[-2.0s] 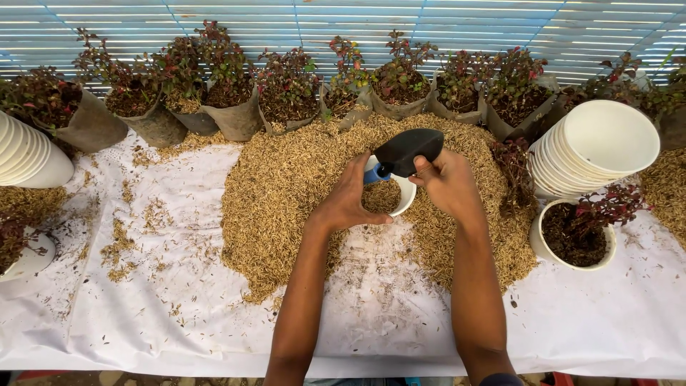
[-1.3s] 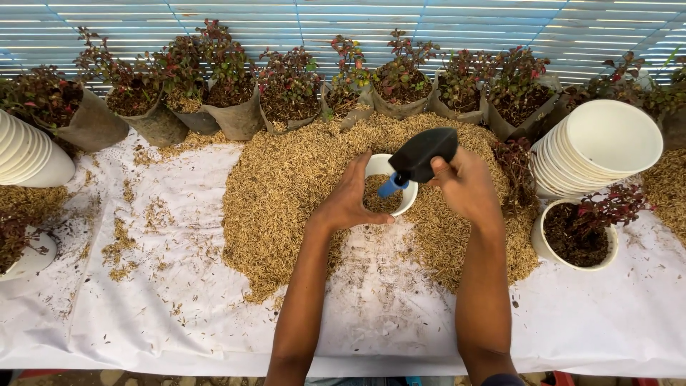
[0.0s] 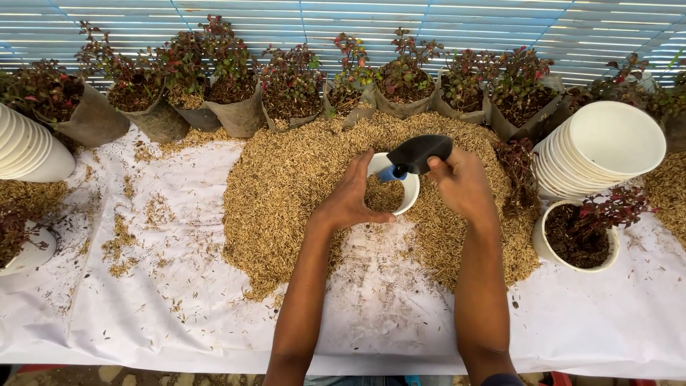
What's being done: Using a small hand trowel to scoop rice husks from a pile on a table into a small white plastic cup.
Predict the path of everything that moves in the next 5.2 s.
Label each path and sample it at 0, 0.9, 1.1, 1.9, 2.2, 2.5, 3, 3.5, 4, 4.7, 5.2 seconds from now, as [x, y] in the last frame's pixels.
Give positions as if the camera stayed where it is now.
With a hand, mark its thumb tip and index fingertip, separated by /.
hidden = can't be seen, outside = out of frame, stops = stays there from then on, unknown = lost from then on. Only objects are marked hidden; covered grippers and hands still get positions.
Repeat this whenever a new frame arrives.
black hand trowel with blue handle: [413, 158] [430, 160] [421, 167] [422, 155] [411, 164] [405, 163] [416, 151] [426, 157] [426, 163] [404, 169] [410, 153]
right hand: [434, 157]/[426, 161] [453, 158]/[443, 166] [444, 164]/[434, 168] [444, 157]/[430, 157] [432, 163]/[418, 163] [427, 162]/[414, 165] [439, 153]/[429, 155] [446, 157]/[441, 169] [447, 163]/[435, 164] [425, 168]/[406, 164] [430, 157]/[418, 155]

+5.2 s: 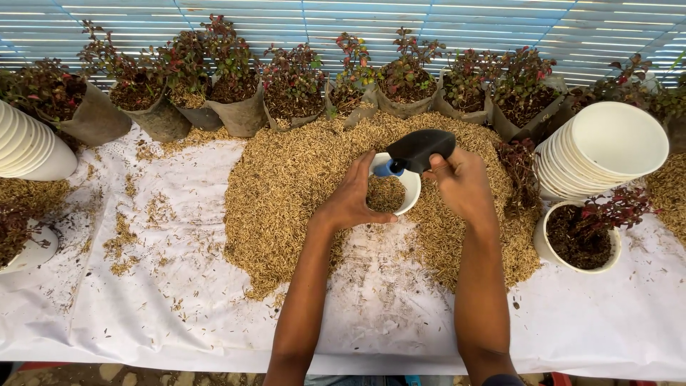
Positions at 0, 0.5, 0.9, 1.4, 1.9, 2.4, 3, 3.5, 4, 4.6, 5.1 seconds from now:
black hand trowel with blue handle: [413, 153] [418, 161] [413, 157] [412, 152] [428, 158] [426, 165] [418, 175] [407, 173] [399, 167] [416, 151] [410, 157]
right hand: [433, 157]/[420, 155] [440, 161]/[426, 160] [436, 156]/[420, 156] [436, 155]/[421, 153] [452, 158]/[444, 166] [449, 163]/[440, 171] [443, 172]/[429, 177] [429, 169]/[412, 168] [422, 163]/[408, 163] [441, 152]/[429, 153] [433, 157]/[421, 163]

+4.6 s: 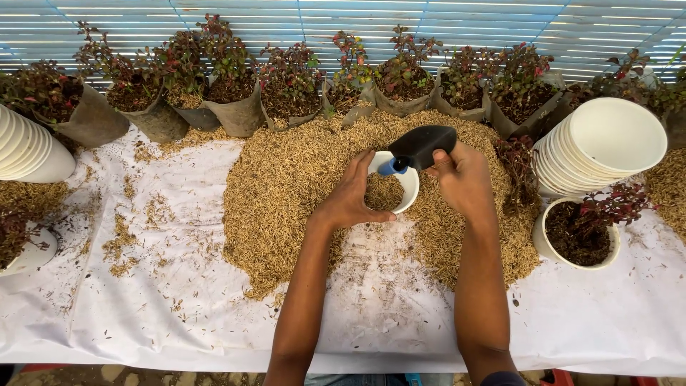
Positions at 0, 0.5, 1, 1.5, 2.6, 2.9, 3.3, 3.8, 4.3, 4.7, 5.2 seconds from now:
right hand: [438, 151]/[426, 151] [431, 155]/[418, 161] [429, 153]/[413, 155] [439, 154]/[422, 154] [442, 150]/[425, 148] [440, 157]/[422, 154] [426, 157]/[411, 155] [451, 158]/[435, 155] [454, 156]/[440, 158] [443, 155]/[430, 157] [441, 151]/[427, 150]

